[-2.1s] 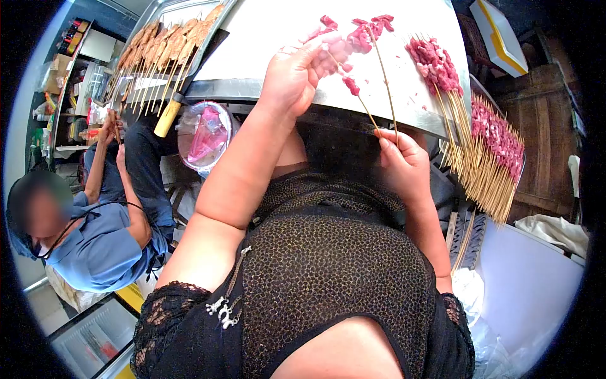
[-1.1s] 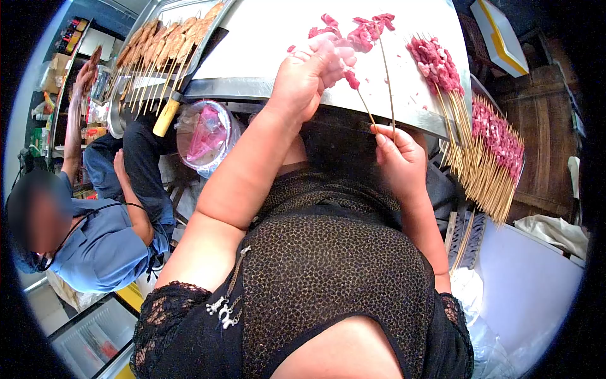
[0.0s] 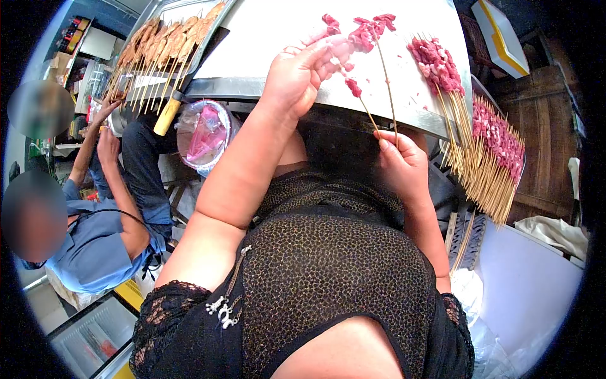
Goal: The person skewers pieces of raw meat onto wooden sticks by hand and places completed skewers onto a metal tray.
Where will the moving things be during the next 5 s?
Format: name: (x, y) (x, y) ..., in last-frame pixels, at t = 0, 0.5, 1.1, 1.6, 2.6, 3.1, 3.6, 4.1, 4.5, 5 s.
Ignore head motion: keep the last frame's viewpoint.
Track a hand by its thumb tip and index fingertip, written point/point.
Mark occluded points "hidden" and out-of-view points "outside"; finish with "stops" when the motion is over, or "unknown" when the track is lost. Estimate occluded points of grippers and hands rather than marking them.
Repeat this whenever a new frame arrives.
wooden skewer: (351, 85) (354, 83) (348, 84) (366, 89) (352, 81) (349, 81) (352, 82) (350, 79) (358, 76) (354, 82)
piece of raw meat: (331, 44) (346, 50) (343, 59) hidden hidden hidden hidden hidden hidden hidden
piece of raw meat: hidden hidden hidden hidden (324, 35) (315, 31) (327, 36) (329, 39) (343, 44) (338, 44)
left hand: (323, 40)/(336, 35) (334, 50)/(346, 42) (327, 48)/(343, 48) (363, 66)/(379, 68) (316, 29)/(332, 35) (322, 36)/(334, 36) (324, 34)/(337, 37) (321, 35)/(338, 33) (338, 41)/(351, 40) (327, 35)/(343, 37)
right hand: (382, 143)/(376, 134) (381, 141)/(375, 134) (374, 140)/(365, 133) (378, 126)/(371, 119) (378, 133)/(371, 127) (378, 135)/(371, 129) (384, 134)/(378, 127) (378, 132)/(372, 124) (384, 130)/(379, 122) (382, 137)/(377, 128)

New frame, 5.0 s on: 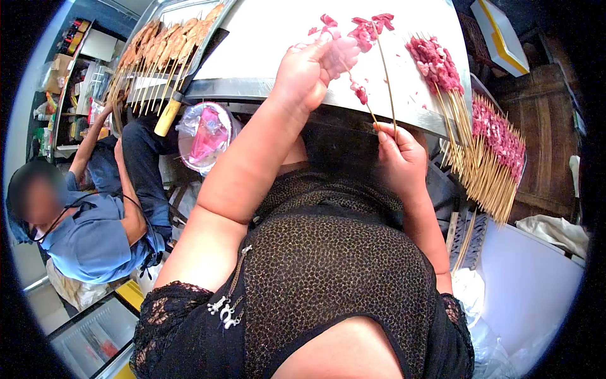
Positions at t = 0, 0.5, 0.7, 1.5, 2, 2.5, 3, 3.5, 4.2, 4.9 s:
wooden skewer: (352, 81) (356, 80) (355, 93) (383, 75) (348, 82) (350, 85) (380, 80) (349, 86) (346, 87) (352, 86)
wooden skewer: (387, 81) (389, 81) (381, 90) (419, 86) (386, 82) (386, 85) (416, 84) (387, 84) (383, 85) (390, 84)
piece of raw meat: (335, 44) (351, 68) hidden hidden hidden hidden hidden hidden hidden hidden
piece of raw meat: hidden hidden hidden (312, 33) (310, 30) (312, 33) (321, 44) (304, 32) (307, 32) (315, 34)
left hand: (325, 35)/(341, 37) (343, 51)/(358, 52) (345, 50)/(358, 61) (305, 34)/(315, 29) (299, 26)/(315, 25) (308, 28)/(316, 23) (319, 47)/(317, 42) (304, 30)/(318, 31) (308, 34)/(321, 35) (308, 27)/(323, 29)
right hand: (381, 136)/(376, 127) (381, 133)/(373, 123) (378, 147)/(372, 136) (398, 135)/(391, 123) (378, 140)/(370, 132) (381, 139)/(373, 131) (402, 135)/(395, 124) (381, 141)/(375, 131) (378, 142)/(371, 133) (384, 143)/(378, 133)

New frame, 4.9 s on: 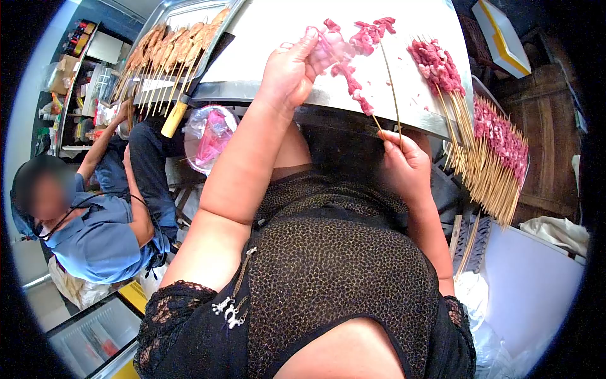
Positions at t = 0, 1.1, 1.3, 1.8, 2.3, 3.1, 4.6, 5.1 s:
wooden skewer: (355, 89) (350, 87) (352, 84) (447, 89) hidden hidden hidden hidden
wooden skewer: (392, 86) (382, 86) (375, 89) (460, 84) (396, 91) (350, 87) (370, 77) (338, 91)
piece of raw meat: (318, 38) (337, 52) hidden hidden hidden hidden hidden hidden
piece of raw meat: hidden hidden hidden hidden (300, 54) (316, 42) (353, 40) (326, 61)
left hand: (311, 31)/(326, 33) (332, 46)/(348, 49) (336, 44)/(351, 53) (285, 15)/(291, 14) (298, 45)/(303, 49) (315, 39)/(327, 41) (346, 46)/(364, 44) (319, 57)/(333, 61)
right hand: (387, 144)/(381, 134) (380, 138)/(375, 125) (375, 143)/(369, 128) (475, 118)/(476, 109) (407, 131)/(400, 133) (383, 134)/(379, 123) (387, 129)/(383, 114) (364, 135)/(356, 122)

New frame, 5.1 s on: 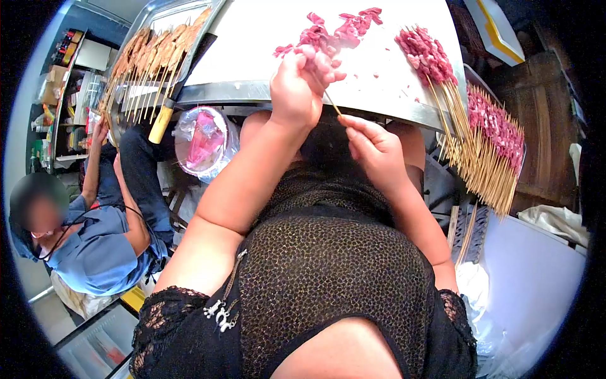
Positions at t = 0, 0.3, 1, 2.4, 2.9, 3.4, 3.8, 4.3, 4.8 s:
wooden skewer: (322, 87) (351, 87) (367, 88) (341, 81) (340, 76) (346, 79) (345, 80) (342, 82) (332, 80)
piece of raw meat: (308, 57) (326, 65) (365, 84) (348, 91) (347, 86) (355, 91) (355, 92) (349, 91) hidden
piece of raw meat: hidden hidden (310, 50) (314, 40) (308, 33) (313, 33) (317, 36) (316, 39) (323, 65)
left hand: (300, 52)/(315, 56) (354, 76)/(365, 84) (310, 42)/(316, 52) (309, 38)/(324, 38) (306, 29)/(319, 28) (301, 27)/(319, 29) (303, 31)/(322, 35) (305, 35)/(324, 37) (322, 59)/(333, 59)
right hand: (351, 132)/(343, 118) (365, 116)/(356, 104) (381, 120)/(372, 108) (366, 125)/(363, 112) (367, 121)/(361, 109) (372, 124)/(366, 114) (373, 125)/(368, 113) (367, 126)/(358, 114) (353, 117)/(343, 108)

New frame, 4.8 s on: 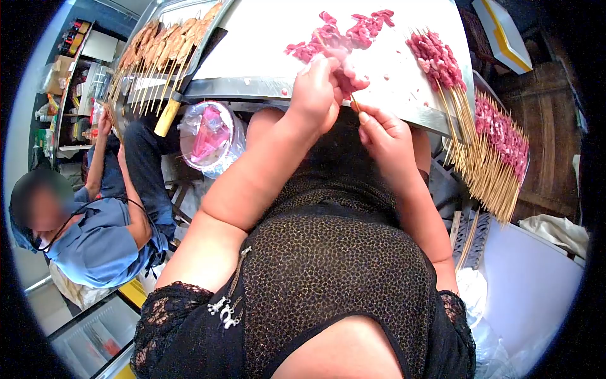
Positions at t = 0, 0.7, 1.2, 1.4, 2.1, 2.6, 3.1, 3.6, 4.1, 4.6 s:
wooden skewer: (344, 81) (368, 66) (382, 63) (367, 67) (352, 75) (355, 74) (354, 75) (355, 68) (356, 72) (356, 73)
piece of raw meat: (328, 18) (328, 18) (316, 8) (304, 0) (303, 13) (313, 16) (318, 23) (331, 29) stops
left hand: (334, 58)/(345, 59) (359, 25)/(376, 19) (309, 19)/(307, 19) (306, 5)/(317, 9) (306, 18)/(319, 21) (313, 20)/(325, 20) (311, 22)/(325, 24) (324, 28)/(342, 30) (305, 22)/(338, 25) (313, 18)/(342, 25)
right hand: (363, 118)/(353, 108) (382, 113)/(372, 101) (395, 113)/(386, 103) (386, 119)/(377, 108) (380, 129)/(375, 118) (383, 130)/(378, 117) (382, 129)/(378, 117) (380, 121)/(375, 109) (381, 122)/(380, 108) (382, 123)/(377, 112)

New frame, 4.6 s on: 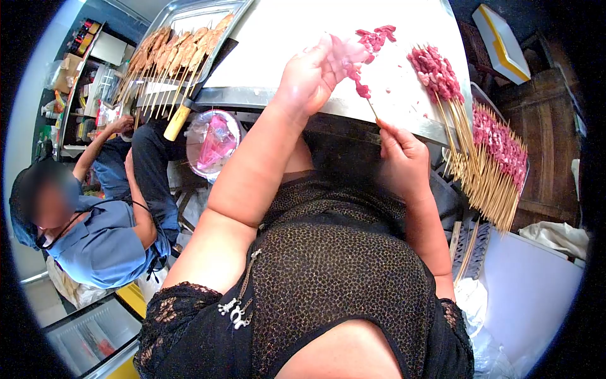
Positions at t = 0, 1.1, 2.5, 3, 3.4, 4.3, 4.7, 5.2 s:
bunch of raw meat skewers: (444, 94) (444, 94) (445, 97) (510, 130) (501, 159) (494, 154) hidden hidden
bunch of bare wooden sticks: (467, 251) (467, 251) (467, 251) (467, 251) (468, 248) (471, 239) (461, 241) (497, 221)
left hand: (322, 34)/(348, 41) (350, 45)/(362, 58) (335, 68)/(328, 56) (337, 69)/(329, 56) (338, 68)/(328, 56) (337, 68)/(322, 57) (314, 55)/(302, 43) (302, 48)/(304, 38)
right hand: (383, 134)/(379, 123) (375, 135)/(369, 124) (464, 153)/(469, 142) (503, 181)/(507, 176) (498, 193)/(507, 183) (467, 260)/(467, 259) (459, 260)/(461, 258) (484, 226)/(474, 230)

